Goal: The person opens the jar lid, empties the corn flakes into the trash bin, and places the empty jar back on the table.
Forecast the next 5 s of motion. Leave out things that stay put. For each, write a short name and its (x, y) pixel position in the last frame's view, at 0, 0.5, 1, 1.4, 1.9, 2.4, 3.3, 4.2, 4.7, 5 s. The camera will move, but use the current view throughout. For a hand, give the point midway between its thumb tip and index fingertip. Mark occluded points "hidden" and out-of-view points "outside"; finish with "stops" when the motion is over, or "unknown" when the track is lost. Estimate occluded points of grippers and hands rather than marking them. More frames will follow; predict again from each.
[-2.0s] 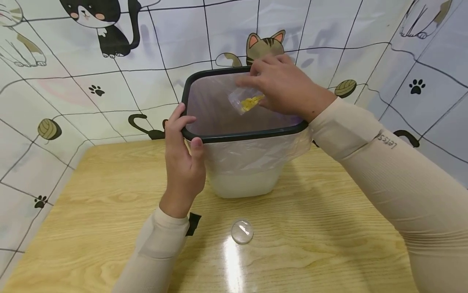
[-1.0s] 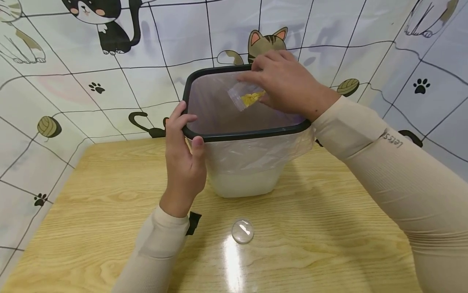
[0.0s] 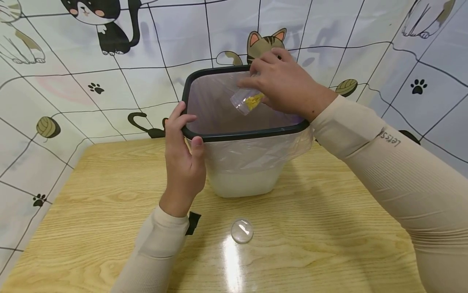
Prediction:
right hand: (254, 92) (254, 91) (253, 87) (252, 85) (254, 84) (253, 83) (251, 88) (258, 83) stops

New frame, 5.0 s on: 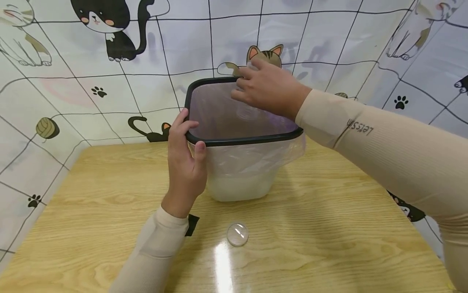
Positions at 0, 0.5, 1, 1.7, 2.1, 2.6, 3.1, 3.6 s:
clear plastic jar: (249, 100) (249, 103) (247, 105) (246, 102) (249, 93) (306, 60) (337, 141) (297, 203)
right hand: (256, 91) (260, 95) (254, 95) (255, 99) (253, 95) (308, 64) (335, 142) (291, 204)

